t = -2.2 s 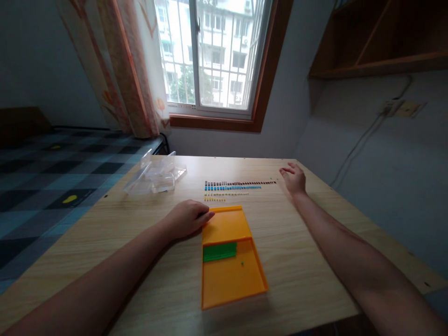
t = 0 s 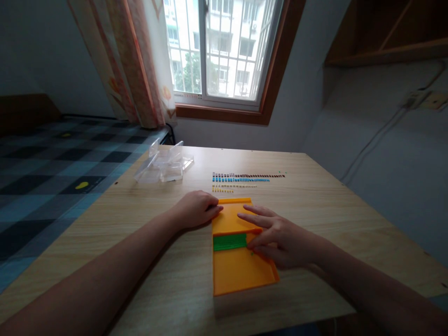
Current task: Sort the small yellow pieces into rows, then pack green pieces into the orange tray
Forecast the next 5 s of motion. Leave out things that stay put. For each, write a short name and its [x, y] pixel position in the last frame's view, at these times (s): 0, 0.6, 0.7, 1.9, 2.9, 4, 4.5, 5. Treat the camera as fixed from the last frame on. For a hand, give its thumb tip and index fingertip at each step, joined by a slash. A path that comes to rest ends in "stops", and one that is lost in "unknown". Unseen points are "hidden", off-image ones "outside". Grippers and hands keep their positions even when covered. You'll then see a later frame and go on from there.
small green piece: [279, 172] [279, 172] [279, 172] [279, 172] [279, 169] [294, 169] [252, 218] [249, 239]
right hand: [257, 249]/[250, 253] [257, 250]/[252, 254] [258, 249]/[252, 253] [285, 169]/[287, 169] [279, 171]/[279, 169] [291, 168]/[292, 170] [254, 219]/[253, 223] [252, 243]/[252, 250]

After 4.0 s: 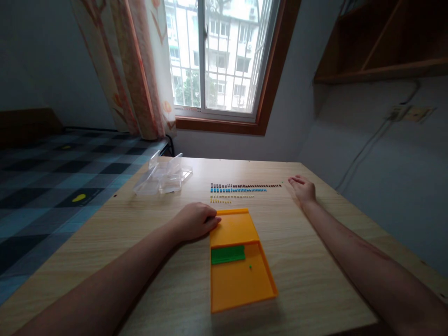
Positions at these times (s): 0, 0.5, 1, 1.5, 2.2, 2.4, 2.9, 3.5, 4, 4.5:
small green piece: [289, 180] [248, 231] [247, 252] [249, 252] [244, 251] [244, 252] [243, 251] hidden hidden hidden
small green piece: [251, 267] [251, 267] [251, 267] [251, 267] [251, 267] [251, 267] [251, 267] [251, 267] [251, 265] [247, 256]
right hand: [288, 178]/[289, 179] [253, 231]/[251, 235] [251, 256]/[251, 263] [256, 251]/[253, 260] [251, 256]/[253, 265] [251, 255]/[252, 264] [251, 253]/[250, 261] [260, 263]/[256, 270] [260, 263]/[253, 271] [256, 259]/[252, 266]

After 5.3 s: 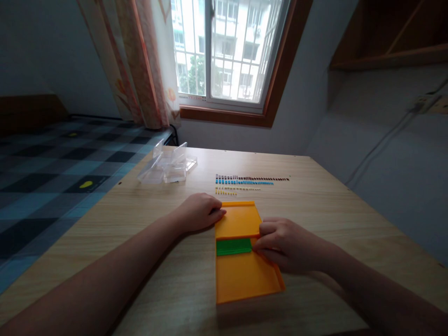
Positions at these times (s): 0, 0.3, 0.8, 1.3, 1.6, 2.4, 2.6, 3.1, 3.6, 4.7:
small green piece: [290, 175] [290, 175] [290, 175] [290, 175] [290, 175] [294, 172] [288, 171] [262, 250] [256, 247] [257, 249]
right hand: [260, 253]/[263, 261] [259, 250]/[262, 259] [269, 219]/[264, 222] [301, 173]/[299, 171] [296, 172]/[296, 172] [292, 172]/[292, 173] [285, 172]/[285, 174] [262, 256]/[261, 261] [258, 250]/[256, 255] [264, 253]/[260, 258]

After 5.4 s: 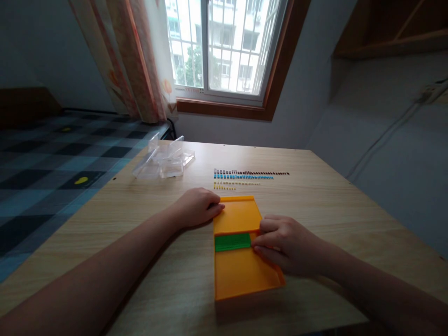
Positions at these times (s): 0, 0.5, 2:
left hand: [222, 207]/[210, 215] [222, 207]/[210, 215] [219, 194]/[207, 204]
right hand: [258, 249]/[259, 257] [260, 247]/[256, 253] [262, 209]/[256, 207]

